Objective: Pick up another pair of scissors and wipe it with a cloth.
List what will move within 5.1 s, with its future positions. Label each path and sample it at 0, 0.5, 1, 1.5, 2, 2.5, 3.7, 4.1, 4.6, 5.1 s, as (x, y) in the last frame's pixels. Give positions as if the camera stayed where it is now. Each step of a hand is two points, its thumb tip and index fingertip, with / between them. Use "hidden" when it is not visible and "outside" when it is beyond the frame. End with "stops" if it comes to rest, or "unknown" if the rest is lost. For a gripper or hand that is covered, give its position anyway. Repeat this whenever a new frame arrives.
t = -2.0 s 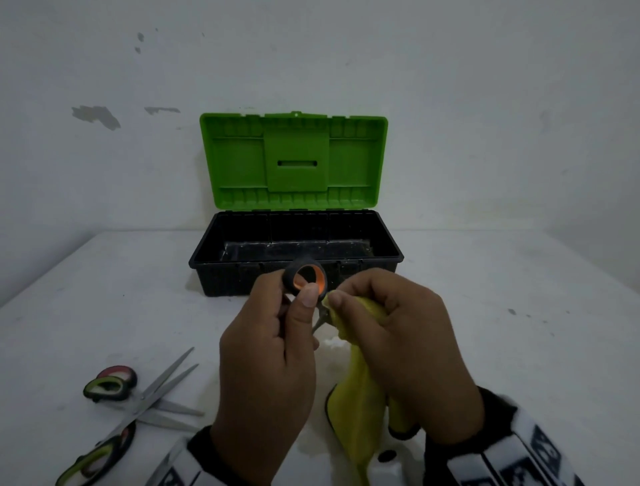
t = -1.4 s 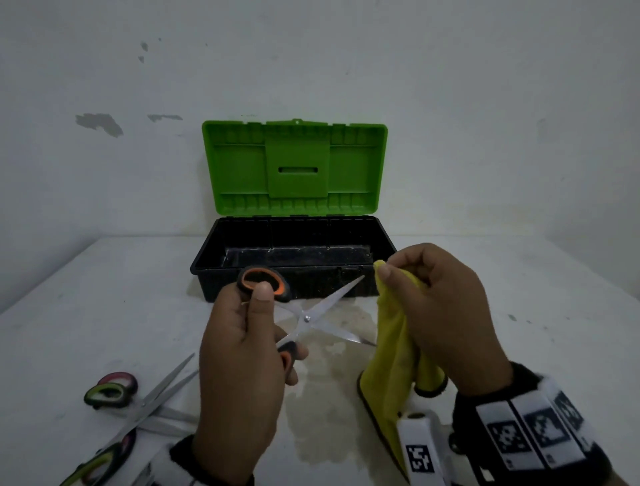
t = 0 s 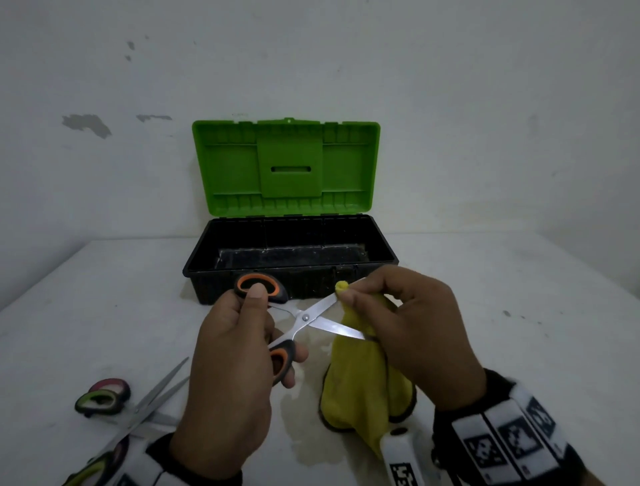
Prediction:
orange and black handled scissors: (304, 318) (287, 314) (330, 301) (315, 313) (302, 307) (310, 309) (322, 327) (320, 330) (320, 329) (314, 331)
yellow cloth with dark trim: (360, 381) (401, 350) (374, 403) (366, 414) (352, 418) (362, 427) (371, 395) (359, 403) (368, 370) (373, 356)
left hand: (255, 289)/(276, 311) (243, 279)/(267, 287) (331, 316)/(329, 306) (322, 318)/(282, 273) (327, 318)/(314, 321) (344, 354)/(307, 325) (359, 379)/(298, 332) (359, 384)/(297, 335) (360, 391)/(295, 340) (352, 397)/(283, 343)
right hand: (345, 291)/(349, 298) (412, 252)/(416, 261) (354, 272)/(345, 328) (343, 311)/(354, 352) (342, 320)/(337, 357) (360, 337)/(351, 369) (344, 294)/(359, 305) (331, 306)/(353, 319) (352, 284)/(371, 300) (362, 273)/(380, 291)

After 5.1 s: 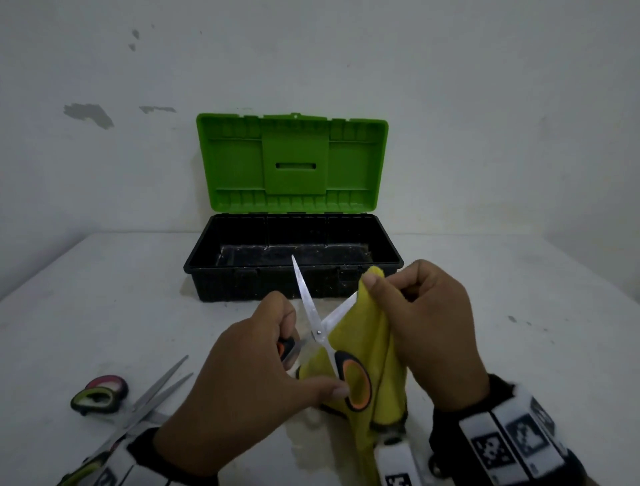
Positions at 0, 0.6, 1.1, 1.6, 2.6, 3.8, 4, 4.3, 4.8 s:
orange and black handled scissors: (319, 334) (310, 327) (319, 321) (314, 322) (304, 325) (309, 322) (318, 323) (320, 326) (322, 331)
yellow cloth with dark trim: (378, 361) (378, 369) (361, 394) (372, 398) (364, 396) (367, 398) (378, 392) (385, 381) (379, 345)
left hand: (358, 403)/(287, 345) (354, 386)/(279, 336) (366, 365)/(308, 331) (360, 370)/(294, 325) (349, 364)/(287, 317) (353, 378)/(289, 321) (362, 379)/(294, 324) (364, 389)/(293, 331) (366, 398)/(292, 337)
right hand: (369, 275)/(387, 294) (356, 298)/(376, 308) (329, 304)/(347, 318) (335, 306)/(357, 314) (320, 309)/(345, 315) (320, 316)/(328, 317) (341, 295)/(351, 301) (353, 287)/(366, 294) (367, 274)/(380, 287)

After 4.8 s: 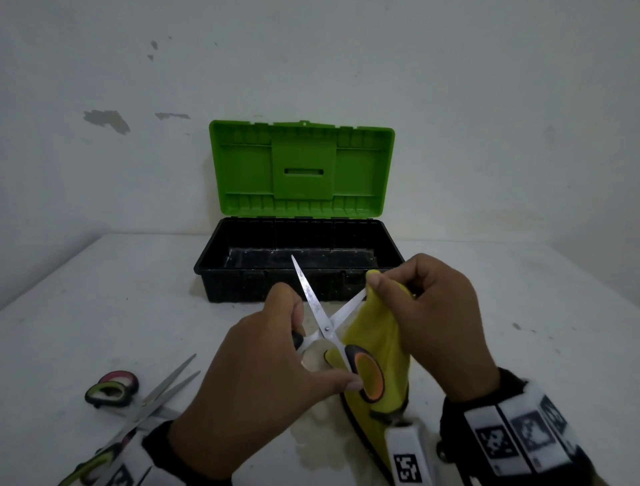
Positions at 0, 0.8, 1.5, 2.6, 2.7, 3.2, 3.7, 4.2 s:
orange and black handled scissors: (327, 330) (309, 316) (320, 329) (321, 332) (321, 333) (315, 322) (310, 321) (308, 321)
yellow cloth with dark trim: (382, 346) (411, 366) (363, 372) (351, 389) (357, 389) (351, 376) (353, 358) (344, 365)
left hand: (368, 395)/(298, 335) (285, 318)/(284, 319) (272, 289)/(303, 305) (295, 292)/(305, 325) (295, 290)/(304, 325) (289, 276)/(298, 309) (283, 276)/(290, 307) (279, 275)/(286, 306)
right hand: (372, 277)/(384, 290) (432, 276)/(438, 285) (339, 330)/(336, 323) (327, 323)/(345, 334) (341, 305)/(363, 319) (338, 292)/(359, 309) (353, 277)/(371, 296) (343, 282)/(361, 299)

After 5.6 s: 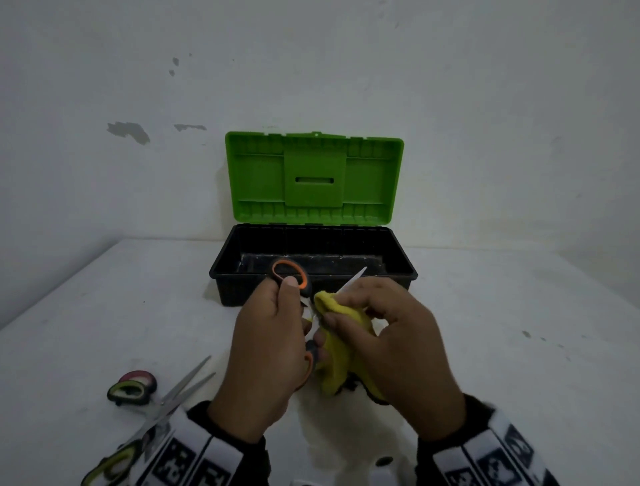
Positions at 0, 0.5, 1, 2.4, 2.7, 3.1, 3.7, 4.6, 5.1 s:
orange and black handled scissors: (314, 319) (311, 323) (317, 328) (321, 349) (321, 350) (324, 353) (323, 351) (311, 317) (302, 315)
yellow cloth with dark trim: (340, 351) (341, 374) (356, 354) (399, 326) (363, 349) (352, 345) (353, 384) (333, 362) (329, 380)
left hand: (291, 274)/(299, 311) (284, 281)/(291, 317) (291, 284)/(298, 320) (311, 295)/(316, 331) (311, 300)/(309, 335) (314, 299)/(311, 335) (308, 297)/(310, 325) (283, 279)/(301, 303) (268, 282)/(288, 302)
right hand: (329, 317)/(333, 304) (327, 310)/(330, 320) (356, 282)/(360, 291) (402, 266)/(402, 268) (349, 302)/(342, 303) (334, 351)/(341, 337) (329, 343)/(335, 350) (330, 326)/(332, 317) (337, 339)/(345, 333)

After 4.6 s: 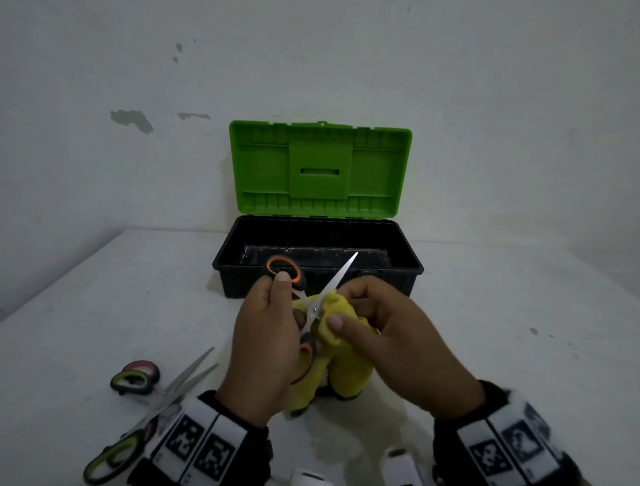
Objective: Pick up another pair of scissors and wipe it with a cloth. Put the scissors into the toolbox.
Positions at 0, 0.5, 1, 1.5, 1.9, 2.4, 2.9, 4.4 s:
orange and black handled scissors: (314, 310) (304, 307) (294, 298) (303, 288) (304, 294) (311, 289) (310, 284) hidden
yellow cloth with dark trim: (335, 356) (331, 373) (401, 373) (387, 385) (416, 355) stops
left hand: (285, 271)/(304, 296) (269, 273)/(290, 294) (252, 277)/(268, 279) (269, 273)/(282, 281) (271, 284)/(278, 285) (299, 307)/(311, 306) (282, 286)/(298, 312) unknown
right hand: (333, 319)/(335, 310) (340, 333)/(348, 327) (408, 320)/(414, 317) (356, 327)/(363, 332) (323, 330)/(321, 359) (324, 318)/(318, 346) (321, 314)/(315, 344) unknown

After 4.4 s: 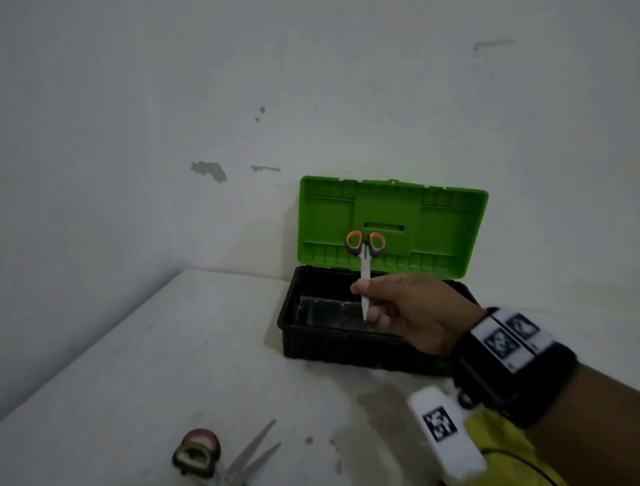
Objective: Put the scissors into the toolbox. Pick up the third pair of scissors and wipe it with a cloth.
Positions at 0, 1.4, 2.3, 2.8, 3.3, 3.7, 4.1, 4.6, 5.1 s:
yellow cloth with dark trim: (495, 449) (495, 449) (495, 449) (495, 449) (495, 449) (495, 449) (481, 454) (516, 465) outside
green and black handled scissors: (226, 480) (226, 480) hidden hidden hidden outside (432, 471) (433, 448) (445, 446)

